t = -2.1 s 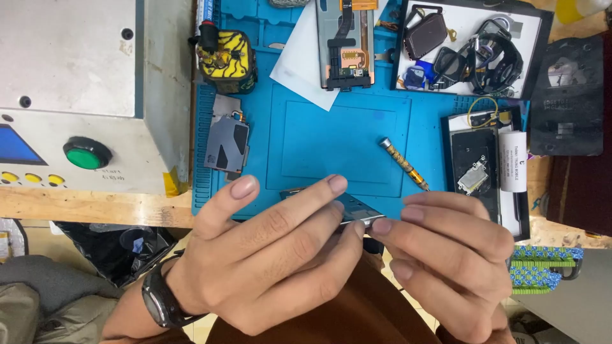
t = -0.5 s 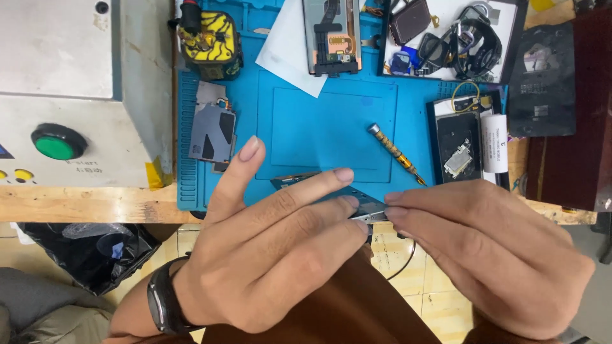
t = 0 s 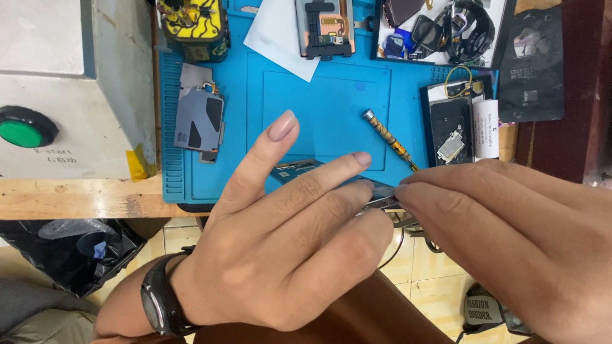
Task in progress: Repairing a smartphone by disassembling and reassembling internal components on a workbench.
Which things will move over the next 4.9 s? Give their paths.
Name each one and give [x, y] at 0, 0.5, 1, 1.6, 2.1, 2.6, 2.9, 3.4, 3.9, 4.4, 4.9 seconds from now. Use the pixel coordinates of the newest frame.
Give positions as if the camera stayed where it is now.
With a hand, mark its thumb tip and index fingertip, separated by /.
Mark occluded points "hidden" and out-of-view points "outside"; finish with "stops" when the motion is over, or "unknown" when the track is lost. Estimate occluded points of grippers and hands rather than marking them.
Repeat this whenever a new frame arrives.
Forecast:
opened smartphone with exposed battery: [339, 185] [344, 185] [346, 187] [348, 187] [353, 186] [354, 180] [390, 176] [362, 187] [358, 162] [320, 148] [301, 154]
small silver SIM tray: hidden hidden hidden hidden hidden hidden hidden [402, 203] [495, 165] [463, 170] [467, 170]
left hand: [386, 231]/[372, 234] [400, 215]/[386, 226] [395, 225]/[385, 237] [410, 224]/[389, 245] [415, 218]/[395, 233] [444, 230]/[404, 233] [430, 204]/[406, 212] [446, 227]/[427, 235] [388, 139]/[382, 104] [340, 86]/[340, 78] [306, 95]/[305, 80]

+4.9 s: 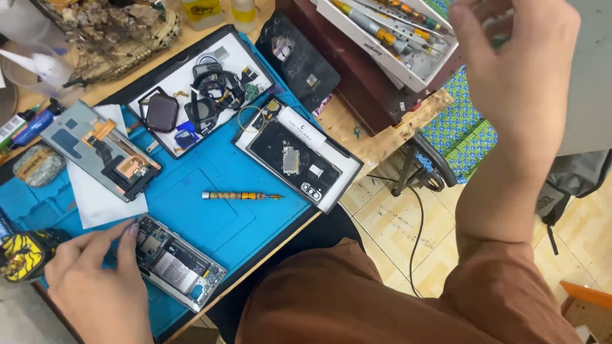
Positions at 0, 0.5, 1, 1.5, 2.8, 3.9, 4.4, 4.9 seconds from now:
opened smartphone with exposed battery: [175, 263] [163, 261] stops
yellow patterned precision screwdriver: [241, 196] [231, 191] [151, 176] [134, 190] [132, 205] [103, 217] [108, 215] [113, 213]
left hand: [128, 235]/[119, 227] [120, 282]/[105, 284] [169, 297]/[145, 285] [164, 296]/[146, 280] [76, 303]/[51, 286] [63, 246]/[37, 255] [93, 243]/[18, 230] [52, 285]/[28, 271]
right hand: [455, 11]/[460, 15] [223, 205]/[204, 187] [85, 217]/[12, 190] [66, 223]/outside [68, 240]/[10, 228] [38, 266]/[17, 254] [70, 252]/[30, 252] [65, 260]/[13, 230]

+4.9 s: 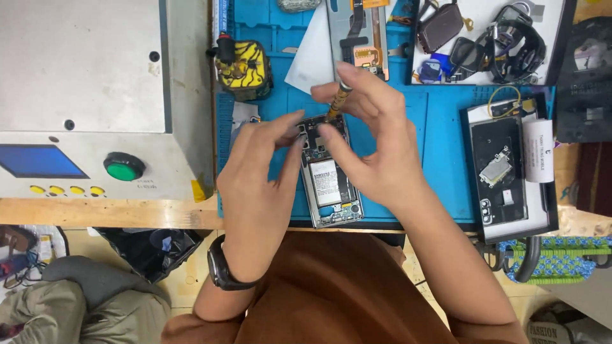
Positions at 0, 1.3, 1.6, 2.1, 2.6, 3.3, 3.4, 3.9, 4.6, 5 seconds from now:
yellow patterned precision screwdriver: [337, 102] [360, 104] [357, 100] [381, 109] [386, 115] [394, 125] [398, 128] [380, 135] [399, 88] [423, 79]
left hand: [295, 142]/[299, 116] [305, 117]/[314, 129] [312, 121]/[318, 131] [393, 198]/[387, 198] [479, 159]/[500, 166] [424, 183]/[429, 110] [387, 151]/[393, 58] [353, 174]/[344, 102] [331, 143]/[330, 128] [332, 115]/[336, 118]
right hand: [322, 128]/[342, 73] [343, 117]/[365, 82] [341, 114]/[370, 77] [357, 115]/[385, 87] [327, 134]/[370, 115] [386, 130]/[401, 98] [407, 133]/[404, 93] [395, 127]/[395, 95] [371, 108]/[440, 46] [390, 99]/[480, 36]

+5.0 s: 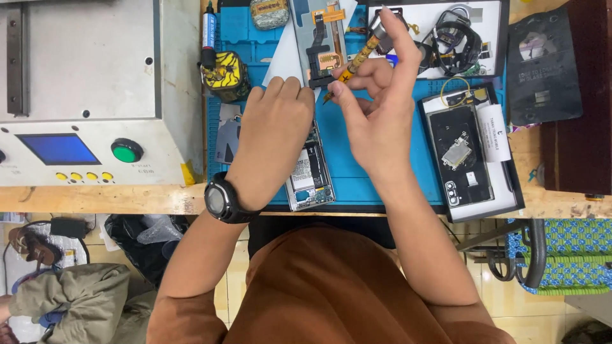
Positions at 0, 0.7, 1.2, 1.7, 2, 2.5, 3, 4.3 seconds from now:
yellow patterned precision screwdriver: [356, 61] [386, 60] [363, 69] [340, 68] [288, 75] [261, 88] [244, 86] [264, 90]
left hand: [299, 105]/[303, 107] [375, 143]/[378, 146] [455, 124]/[459, 136] [365, 198]/[352, 191] [299, 201]/[279, 184] [293, 202]/[275, 185] [244, 120]/[236, 80] [289, 96]/[272, 77]
right hand: [336, 82]/[388, 22] [356, 83]/[416, 25] [340, 84]/[394, 33] [318, 85]/[363, 32] [278, 92]/[294, 48] [261, 106]/[255, 67] [256, 119]/[252, 73] [277, 106]/[272, 72]

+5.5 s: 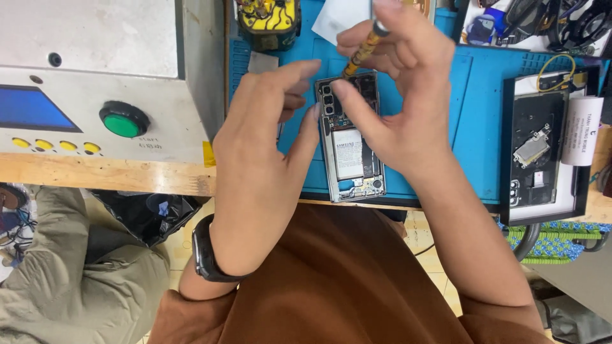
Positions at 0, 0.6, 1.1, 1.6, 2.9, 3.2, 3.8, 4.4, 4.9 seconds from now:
yellow patterned precision screwdriver: [363, 52] [431, 27] [422, 29] [464, 27] [335, 51] [335, 48] [310, 74] [300, 75] [304, 75]
left hand: [306, 107]/[311, 67] [330, 83]/[326, 92] [324, 86]/[337, 95] [409, 63]/outside [337, 203]/[325, 190] [333, 198]/[324, 187] [326, 193]/[326, 184] [289, 109]/[261, 37] [220, 170]/[255, 108]
right hand: [351, 72]/[387, 14] [401, 42]/outside [388, 57]/outside [458, 74]/[486, 119] [314, 71]/[358, 17] [316, 69]/[358, 17] [296, 84]/[303, 54] [337, 112]/[321, 54] [335, 115]/[318, 63]

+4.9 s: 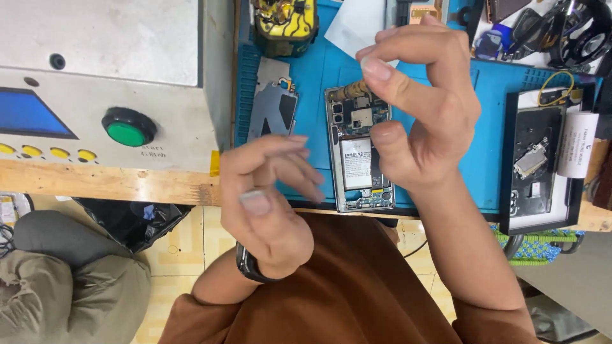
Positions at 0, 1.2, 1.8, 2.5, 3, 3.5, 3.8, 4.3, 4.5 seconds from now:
opened smartphone with exposed battery: [360, 148] [360, 148] [360, 148] [360, 148] [372, 145] stops
yellow patterned precision screwdriver: [356, 89] [374, 58] [364, 76] [478, 93] [397, 166] [404, 172] stops
left hand: [265, 190]/[291, 120] [314, 120]/[315, 102] [316, 113]/[315, 91] [292, 101]/[315, 102] [313, 90]/[336, 105] [321, 105]/[333, 103] [304, 105]/[330, 100] [320, 102]/[340, 108] [341, 108]/[356, 107]
right hand: [389, 133]/[371, 76] [351, 83]/[406, 18] [348, 97]/[375, 46] [457, 102]/[500, 36] [367, 195]/[396, 137] [381, 191]/[397, 142] [384, 190]/[397, 142] [380, 190]/[396, 145] [382, 191]/[399, 148]

